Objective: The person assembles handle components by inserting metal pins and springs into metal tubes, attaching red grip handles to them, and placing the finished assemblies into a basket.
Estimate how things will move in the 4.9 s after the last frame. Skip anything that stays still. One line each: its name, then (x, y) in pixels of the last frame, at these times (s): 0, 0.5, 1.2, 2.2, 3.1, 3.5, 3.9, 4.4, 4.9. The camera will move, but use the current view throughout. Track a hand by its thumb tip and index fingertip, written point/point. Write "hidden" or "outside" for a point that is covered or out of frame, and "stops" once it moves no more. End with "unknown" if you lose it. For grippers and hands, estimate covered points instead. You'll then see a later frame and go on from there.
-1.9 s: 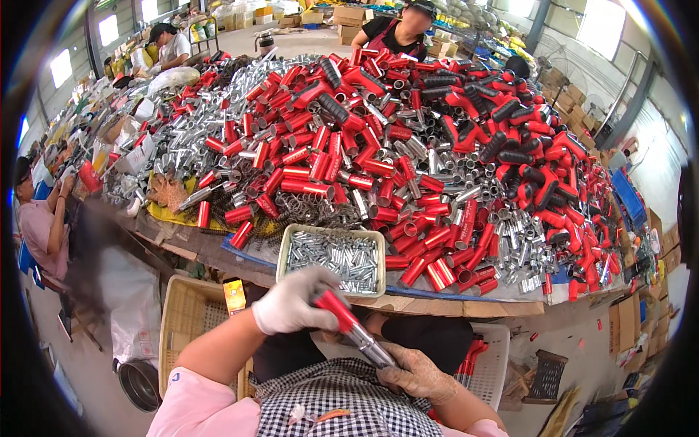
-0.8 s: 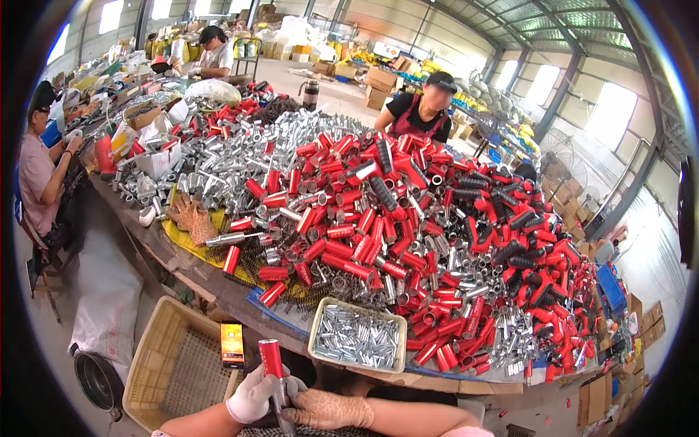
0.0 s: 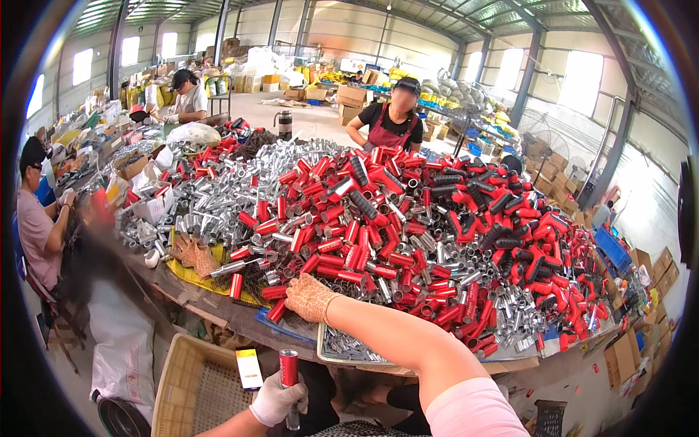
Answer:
steel tube with red sleeve: (289, 380) (287, 374) (321, 369) (323, 335) (375, 393) (397, 382) (398, 386) (389, 382) (385, 424)
dark coil spring: hidden hidden (384, 292) (417, 332) (411, 384) (418, 370) (428, 375) (425, 377) hidden
red and black pistol grip handle: hidden hidden hidden hidden hidden hidden (528, 259) (517, 346) (453, 410)
left hand: (304, 387)/(300, 387) (303, 377)/(296, 376) (338, 384)/(326, 372) (346, 346)/(338, 341) (388, 411)/(378, 396) (410, 397)/(411, 374) (410, 397)/(403, 384) (390, 393)/(382, 383) outside/(377, 427)
right hand: (298, 306)/(298, 304) (303, 287)/(299, 283) (388, 299)/(377, 296) (418, 331)/(415, 329) (411, 396)/(404, 376) (509, 305)/(509, 289) (535, 259)/(535, 257) (517, 352)/(509, 337) (442, 424)/(432, 417)

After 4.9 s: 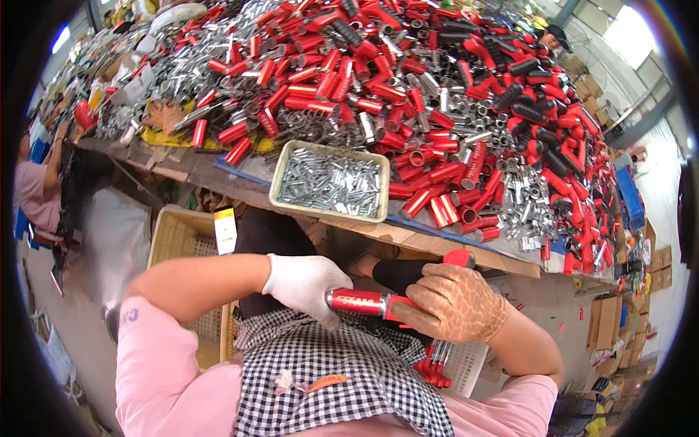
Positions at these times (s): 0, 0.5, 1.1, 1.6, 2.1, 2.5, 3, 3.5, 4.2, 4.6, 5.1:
steel tube with red sleeve: (344, 300) (341, 264) (343, 267) (349, 254) (356, 233) (347, 248) (337, 251) (318, 261) (329, 261) (331, 262) (350, 326)
red and black pistol grip handle: (428, 300) (407, 287) (416, 279) (409, 283) (413, 276) (403, 289) (396, 286) (364, 278) (394, 270) (393, 264) (390, 283)
left hand: (335, 323)/(335, 303) (330, 267)/(324, 256) (330, 288)/(329, 272) (332, 264)/(329, 251) (338, 241)/(342, 218) (333, 246)/(325, 233) (324, 248)/(313, 241) (303, 262)/(298, 257) (323, 273)/(313, 249) (323, 274)/(313, 252) (351, 349)/(335, 335)
right hand: (411, 317)/(397, 303) (391, 303)/(387, 269) (398, 297)/(377, 266) (397, 296)/(388, 255) (397, 285)/(395, 249) (393, 301)/(385, 285) (383, 288)/(370, 270) (359, 284)/(355, 266) (394, 283)/(375, 246) (388, 284)/(381, 254) (394, 325)/(387, 310)

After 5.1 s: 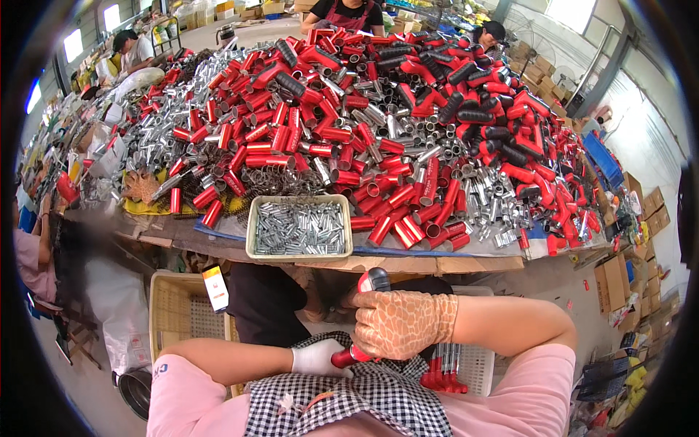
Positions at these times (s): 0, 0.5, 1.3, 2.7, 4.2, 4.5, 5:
steel tube with red sleeve: (345, 357) (341, 333) (314, 296) (331, 296) (351, 304) (349, 309) (333, 318)
red and black pistol grip handle: (369, 311) (384, 315) hidden hidden hidden (295, 340) (272, 321)
tapered silver nozzle: hidden hidden hidden hidden (379, 299) (379, 303) (358, 310)
small silver end cap: hidden hidden hidden hidden (490, 233) (406, 291) (382, 304)
left hand: (353, 378)/(336, 369) (340, 358)/(347, 334) (320, 310)/(323, 298) (345, 311)/(347, 290) (367, 323)/(365, 301) (364, 327)/(364, 306) (357, 331)/(356, 312)
right hand: (381, 348)/(372, 336) (398, 324)/(381, 305) (406, 178)/(400, 177) (399, 170)/(391, 165) (483, 242)/(488, 235) (427, 292)/(410, 279) (365, 319)/(372, 282)

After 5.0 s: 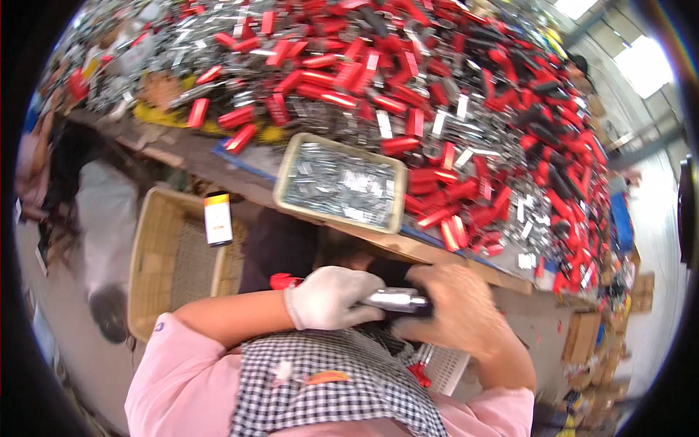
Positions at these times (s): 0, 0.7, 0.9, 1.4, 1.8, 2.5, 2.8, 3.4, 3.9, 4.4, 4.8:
steel tube with red sleeve: (355, 296) (348, 293) (342, 294) (332, 301) (339, 293) (349, 281) (371, 280) (363, 293) stops
red and black pistol grip handle: (284, 282) (275, 278) (278, 277) (288, 319) (341, 321) (406, 317) (405, 316) (381, 307) (376, 306) stops
tapered silver nozzle: (388, 298) (380, 295) (370, 298) (349, 307) (339, 287) (294, 251) (345, 256) (347, 282) hidden hidden hidden
small silver end cap: (419, 303) (408, 297) (396, 302) (360, 311) (341, 284) (273, 239) (335, 247) hidden hidden hidden hidden
left hand: (377, 318)/(381, 297) (368, 316)/(374, 290) (361, 318)/(371, 295) (343, 329)/(361, 305) (343, 289)/(347, 262) (320, 276)/(321, 264) (236, 232)/(217, 220) (244, 224)/(230, 207) (237, 232)/(224, 216) stops
right hand: (398, 313)/(416, 274) (394, 318)/(394, 273) (376, 320)/(379, 283) (345, 346)/(330, 282) (312, 292)/(316, 290) (417, 322)/(395, 313) (403, 323)/(399, 315) (375, 311)/(374, 310) (369, 310)/(371, 305) stops

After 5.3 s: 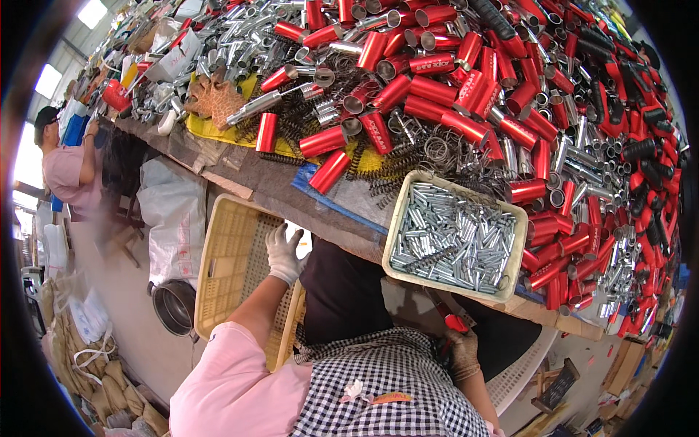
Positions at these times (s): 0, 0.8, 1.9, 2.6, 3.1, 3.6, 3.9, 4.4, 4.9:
steel tube with red sleeve: (443, 310) (441, 309) (443, 311) (448, 315) (449, 312) (454, 321) (458, 327) (465, 340) (512, 397)
red and black pistol grip handle: (454, 326) (453, 325) (453, 325) (458, 330) (461, 327) (443, 296) (453, 317) (474, 362) (485, 417)
tapered silver nozzle: hidden hidden hidden hidden hidden hidden hidden (440, 299) (466, 343)
left hand: (311, 254)/(300, 232) (315, 247)/(301, 223) (313, 245)/(301, 222) (320, 266)/(312, 249) (460, 308)/(459, 311) (444, 319)/(435, 310) (427, 315)/(426, 310) (441, 281)/(461, 297) (494, 316)/(484, 338)
right hand: (448, 332)/(451, 324) (447, 332)/(449, 325) (444, 333)/(449, 322) (450, 334)/(455, 323) (456, 331)/(455, 323) (432, 268)/(437, 262) (444, 299)/(445, 297) (459, 365)/(459, 334) (463, 389)/(451, 377)

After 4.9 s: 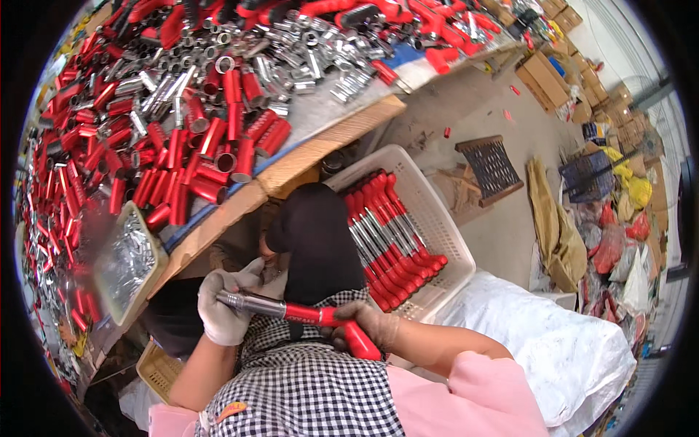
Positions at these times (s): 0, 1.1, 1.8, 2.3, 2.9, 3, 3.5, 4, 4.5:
steel tube with red sleeve: (284, 310) (407, 214) (403, 218) (403, 218) (403, 218) (403, 218) hidden hidden hidden
red and black pistol grip handle: (349, 330) (426, 255) (431, 256) (431, 256) (431, 256) (431, 256) hidden hidden hidden
left hand: (209, 267)/(227, 288) (335, 290)/(330, 273) (335, 299)/(330, 281) (309, 297)/(305, 274) (299, 306)/(295, 283) (288, 306)/(287, 282) (234, 300)/(232, 282) (173, 292)/(169, 276) (65, 273)/(67, 273)
right hand: (334, 314)/(316, 317) (417, 272)/(419, 266) (409, 269)/(414, 262) (395, 290)/(397, 283) (395, 297)/(401, 282) (395, 294)/(398, 286) (251, 228)/(235, 211) (153, 120)/(158, 104) (175, 94)/(167, 121)

